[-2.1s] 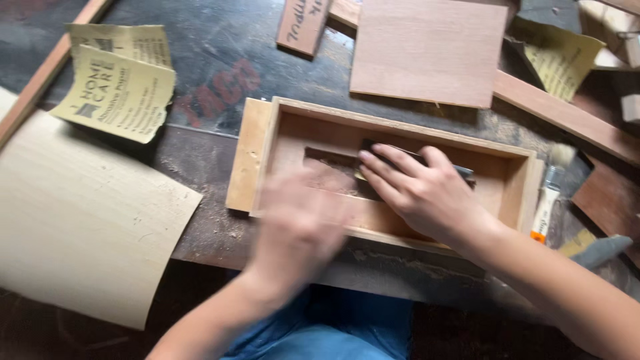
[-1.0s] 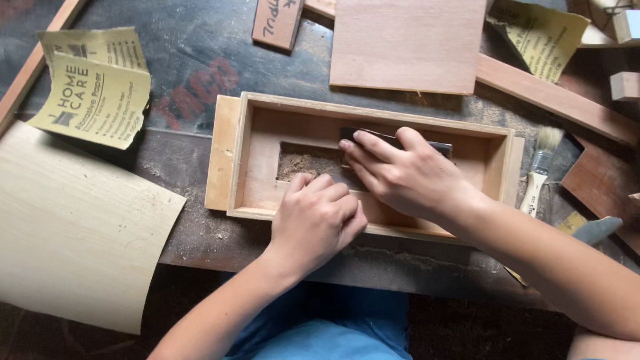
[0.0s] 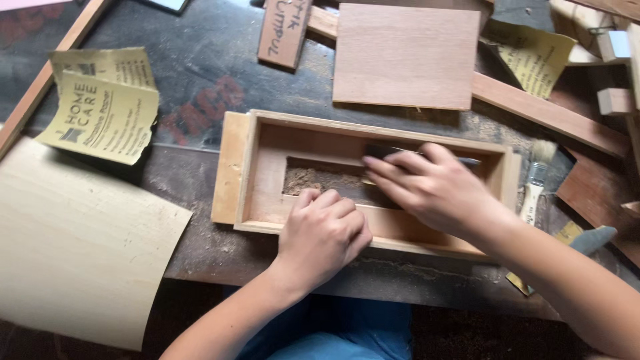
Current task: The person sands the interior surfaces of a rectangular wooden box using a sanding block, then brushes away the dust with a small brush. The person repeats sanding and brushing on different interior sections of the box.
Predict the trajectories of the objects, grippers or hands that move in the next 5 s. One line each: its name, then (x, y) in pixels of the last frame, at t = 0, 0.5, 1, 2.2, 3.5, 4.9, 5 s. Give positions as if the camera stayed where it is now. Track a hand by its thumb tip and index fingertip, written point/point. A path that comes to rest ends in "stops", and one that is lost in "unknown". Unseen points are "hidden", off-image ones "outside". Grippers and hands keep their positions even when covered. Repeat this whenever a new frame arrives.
folded dark sandpaper: (418, 160) (438, 165) (456, 171) (437, 168) (437, 166) (376, 149) (340, 142)
right hand: (393, 186)/(373, 169) (409, 189)/(386, 172) (427, 193)/(405, 174) (416, 193)/(394, 177) (414, 195)/(394, 177) (354, 179)/(338, 167) (329, 176)/(308, 161)

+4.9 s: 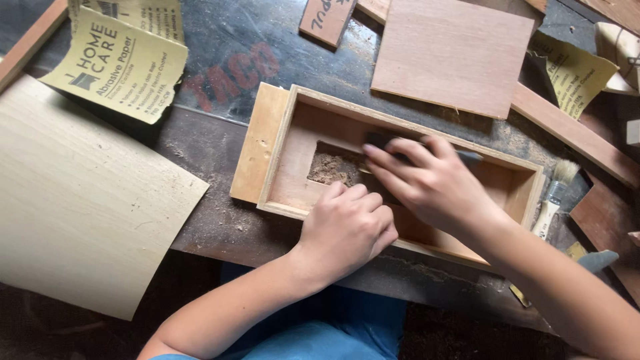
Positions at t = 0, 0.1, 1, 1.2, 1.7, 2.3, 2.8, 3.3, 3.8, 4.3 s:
folded dark sandpaper: (418, 153) (382, 140) (435, 179) (400, 209) (421, 179) (436, 179) (436, 177) (434, 174) (444, 182) (459, 188)
left hand: (393, 229)/(373, 228) (394, 229)/(376, 227) (409, 218)/(387, 205) (403, 223)/(415, 192) (388, 175)/(401, 162) (427, 187)/(433, 170) (441, 182)/(432, 167) (435, 171)/(432, 166) (442, 175)/(444, 172) (456, 176)/(459, 174)
right hand: (389, 180)/(374, 165) (363, 173)/(344, 153) (435, 211)/(433, 193) (413, 235)/(415, 230) (454, 194)/(464, 189) (503, 160)/(498, 152) (500, 162)/(494, 152) (507, 161)/(506, 154) (507, 164)/(508, 158) (511, 164)/(510, 159)

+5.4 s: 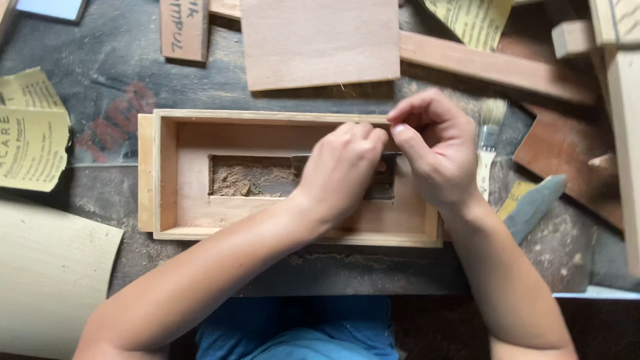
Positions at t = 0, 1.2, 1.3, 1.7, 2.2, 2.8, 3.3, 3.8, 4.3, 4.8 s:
folded dark sandpaper: (345, 164) (344, 165) (334, 161) (329, 160) (322, 160) (323, 159) (353, 159) stops
left hand: (366, 150)/(369, 146) (352, 149)/(357, 147) (345, 149)/(348, 145) (343, 147)/(348, 145) (338, 151)/(340, 150) (343, 153)/(344, 151) (346, 149)/(345, 143) (340, 149)/(347, 142) (343, 155)/(346, 152) (361, 155)/(356, 153)
right hand: (396, 126)/(395, 120) (402, 127)/(401, 121) (397, 128)/(396, 124) (397, 126)/(396, 126) (392, 128)/(393, 127) (384, 137)/(379, 138) (398, 137)/(392, 140) (391, 137)/(386, 138) (413, 131)/(407, 132) (413, 130)/(410, 131)

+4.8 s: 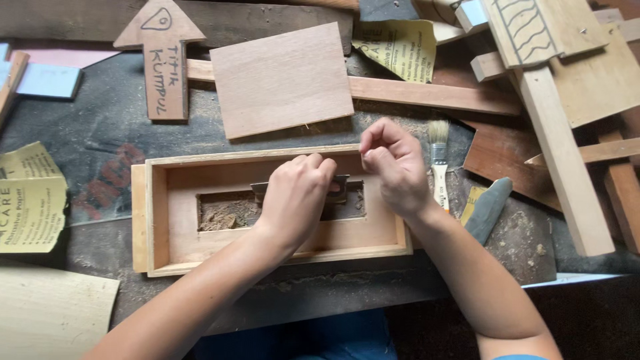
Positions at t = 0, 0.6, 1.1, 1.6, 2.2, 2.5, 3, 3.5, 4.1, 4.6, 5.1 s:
folded dark sandpaper: (325, 187) (320, 185) (318, 186) (315, 185) (260, 171) (297, 164) (384, 195) (399, 194) (383, 200) (394, 214) (387, 196)
left hand: (332, 181)/(327, 179) (341, 176)/(342, 173) (341, 179)/(343, 174) (336, 176)/(338, 173) (267, 164)/(253, 161) (315, 190)/(297, 168) (326, 241)/(309, 227) (341, 237)/(318, 220) (340, 241)/(313, 212) stops
right hand: (370, 153)/(368, 154) (368, 155)/(365, 155) (364, 154)/(360, 153) (364, 154)/(361, 153) (340, 167)/(334, 145) (306, 195)/(296, 145) (410, 219)/(365, 193) (389, 210)/(367, 174) (414, 217)/(366, 182) (423, 215)/(382, 203) (411, 206)/(366, 182)

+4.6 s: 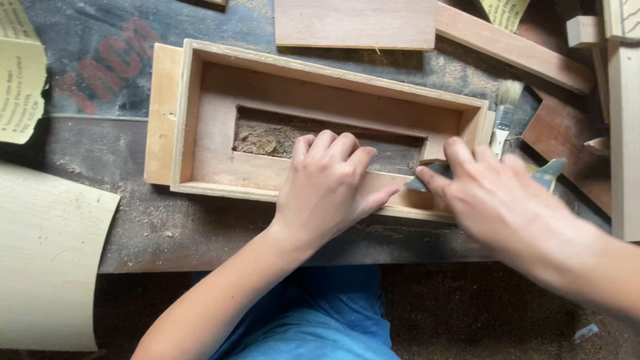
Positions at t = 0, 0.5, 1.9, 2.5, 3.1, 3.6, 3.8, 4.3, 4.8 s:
folded dark sandpaper: (438, 176) (442, 156) (451, 157) (455, 147) (468, 174) (469, 170) (448, 158) (445, 158) (438, 167)
right hand: (474, 183)/(425, 161) (467, 171)/(420, 134) (467, 199)/(423, 157) (462, 179)/(433, 143) (470, 198)/(455, 188) (464, 199)/(449, 189) (480, 183)/(459, 178) (473, 187)/(455, 181) (476, 199)/(460, 200)

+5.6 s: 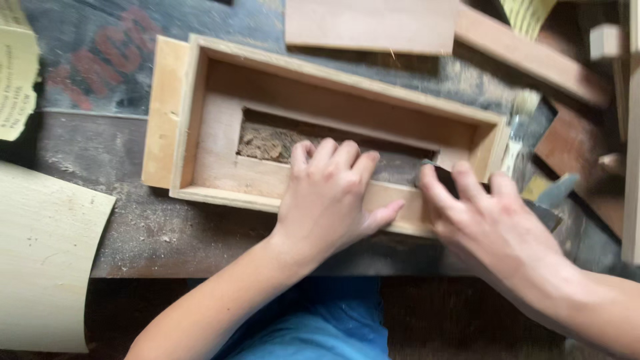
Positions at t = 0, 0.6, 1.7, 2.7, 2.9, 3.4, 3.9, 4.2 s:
folded dark sandpaper: (478, 188) (477, 165) (471, 180) (553, 223) (550, 211) (540, 218) (528, 227) (528, 227)
small brush with white and orange handle: (514, 143) (514, 143) (514, 143) (514, 143) (514, 143) (502, 155) (572, 169) (574, 199)
left hand: (400, 203)/(368, 155) (398, 208)/(367, 162) (397, 204)/(367, 154) (471, 229)/(463, 204) (507, 245)/(501, 218) (440, 197)/(436, 177) (415, 195)/(408, 176) (413, 193)/(407, 175)
right hand: (467, 218)/(452, 203) (470, 206)/(461, 184) (464, 215)/(453, 187) (518, 208)/(552, 189) (517, 203)/(556, 188) (485, 182)/(497, 177) (573, 196)/(591, 190) (585, 204)/(603, 191)

